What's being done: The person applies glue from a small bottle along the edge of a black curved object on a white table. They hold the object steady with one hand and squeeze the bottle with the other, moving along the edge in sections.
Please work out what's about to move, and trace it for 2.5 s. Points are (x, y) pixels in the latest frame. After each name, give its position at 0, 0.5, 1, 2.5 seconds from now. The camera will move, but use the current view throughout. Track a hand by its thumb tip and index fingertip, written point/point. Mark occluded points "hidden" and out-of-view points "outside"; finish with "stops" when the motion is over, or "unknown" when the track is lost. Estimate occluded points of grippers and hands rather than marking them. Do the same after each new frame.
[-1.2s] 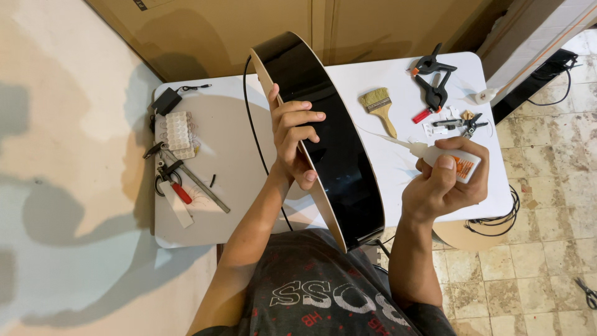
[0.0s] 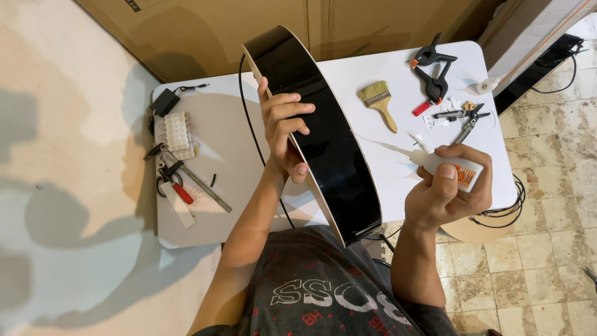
small white glue bottle with orange label: (451, 171) (451, 174) (454, 180) (403, 185)
left hand: (302, 165)/(306, 132) (300, 163)/(305, 131) (301, 161)/(304, 130) (320, 218)/(287, 170)
right hand: (453, 163)/(440, 155) (453, 168)/(441, 159) (454, 173)/(445, 164) (402, 185)/(410, 184)

